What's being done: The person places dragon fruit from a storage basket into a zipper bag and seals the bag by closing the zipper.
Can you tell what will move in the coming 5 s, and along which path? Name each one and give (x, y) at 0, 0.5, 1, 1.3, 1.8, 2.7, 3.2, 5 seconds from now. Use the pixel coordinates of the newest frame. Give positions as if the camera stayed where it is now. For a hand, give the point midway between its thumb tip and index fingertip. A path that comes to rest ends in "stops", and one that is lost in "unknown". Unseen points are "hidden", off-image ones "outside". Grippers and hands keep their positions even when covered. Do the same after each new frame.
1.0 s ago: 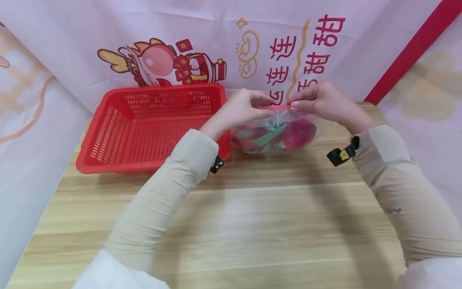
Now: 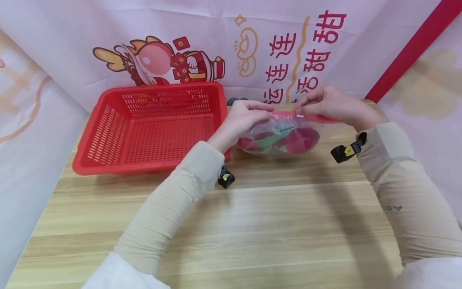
left hand: (269, 111) (268, 112) (265, 113) (262, 113) (260, 114) (259, 116) (257, 118) (252, 124)
right hand: (290, 111) (297, 113) (307, 113) (314, 111) (330, 108) (327, 108) (319, 117) (314, 131)

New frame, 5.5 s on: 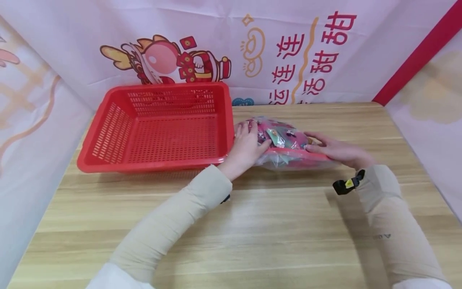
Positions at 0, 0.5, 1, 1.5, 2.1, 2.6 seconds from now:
clear zipper bag with dragon fruit: (284, 144) (283, 143) (283, 141) (298, 134) (318, 131) (320, 132)
left hand: (259, 131) (261, 131) (264, 132) (279, 130) (297, 132) (294, 135)
right hand: (301, 140) (302, 140) (302, 139) (321, 130) (343, 129) (340, 132)

